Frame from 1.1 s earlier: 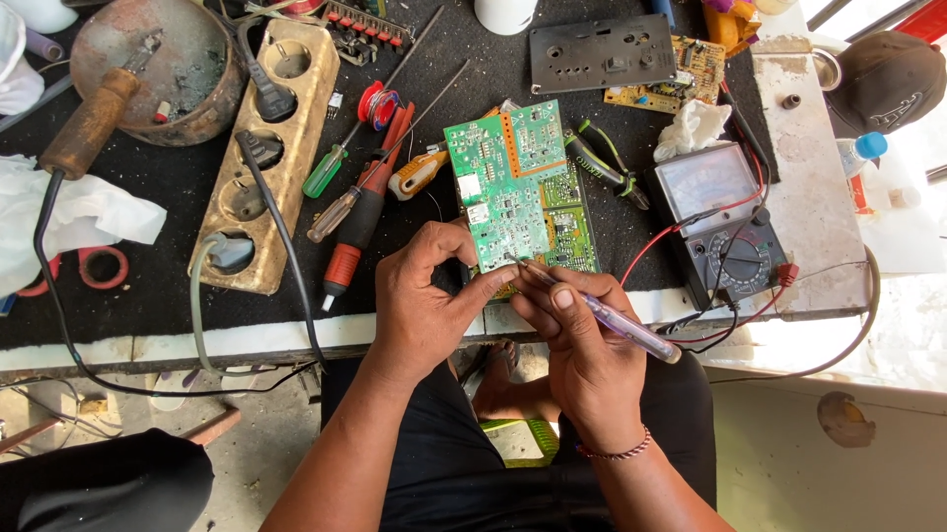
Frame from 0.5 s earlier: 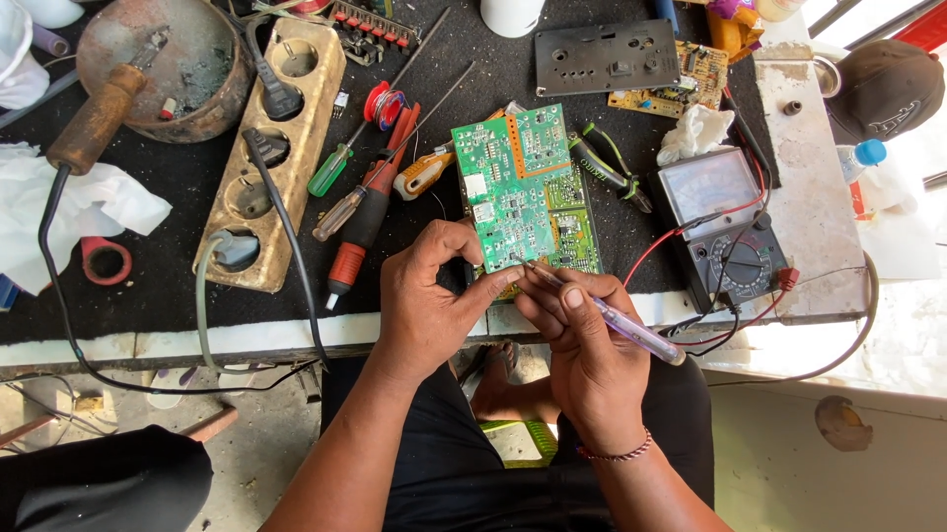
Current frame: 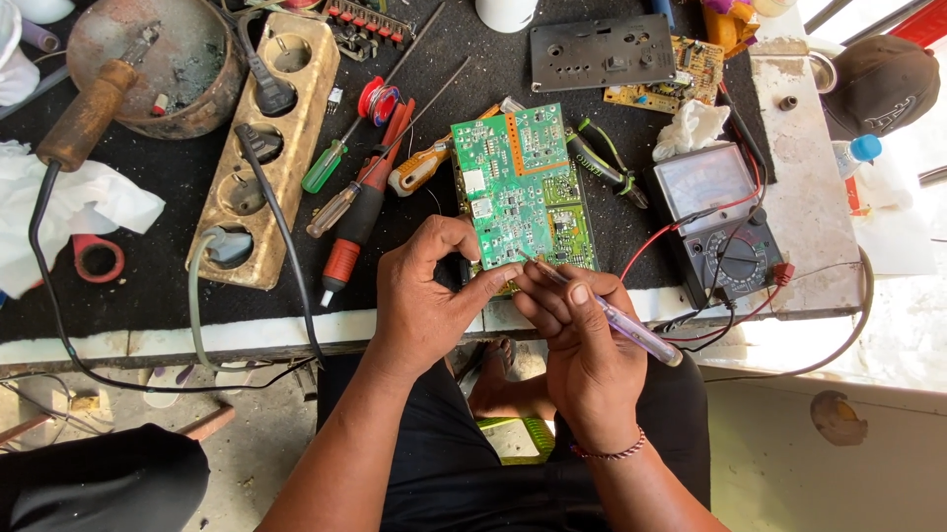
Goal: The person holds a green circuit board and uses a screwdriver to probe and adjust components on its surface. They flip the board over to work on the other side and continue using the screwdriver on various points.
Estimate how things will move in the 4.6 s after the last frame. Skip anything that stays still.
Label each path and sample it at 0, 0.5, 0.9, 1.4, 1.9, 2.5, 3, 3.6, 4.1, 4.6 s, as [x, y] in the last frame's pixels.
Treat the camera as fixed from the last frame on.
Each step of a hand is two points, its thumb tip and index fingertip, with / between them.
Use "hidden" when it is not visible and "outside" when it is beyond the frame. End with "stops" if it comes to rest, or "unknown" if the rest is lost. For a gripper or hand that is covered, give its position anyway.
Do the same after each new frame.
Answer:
left hand: [512, 268]/[470, 256] [514, 267]/[472, 257] [515, 268]/[472, 258] [511, 268]/[470, 256] [513, 263]/[477, 244] [519, 266]/[478, 226] [497, 254]/[475, 225] [491, 244]/[471, 233] [482, 240]/[474, 224] [479, 238]/[476, 222]
right hand: [575, 290]/[563, 271] [573, 293]/[573, 271] [578, 292]/[578, 271] [556, 249]/[572, 228] [541, 260]/[564, 235] stops

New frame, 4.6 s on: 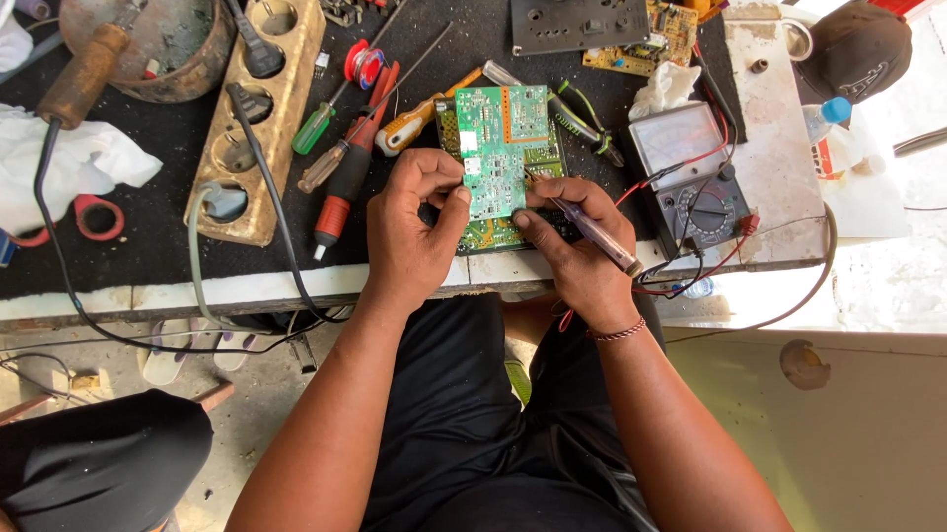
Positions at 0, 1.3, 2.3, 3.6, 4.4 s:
left hand: [461, 189]/[458, 173] [462, 188]/[457, 172] [465, 196]/[460, 150] [468, 205]/[470, 170] [475, 199]/[475, 173]

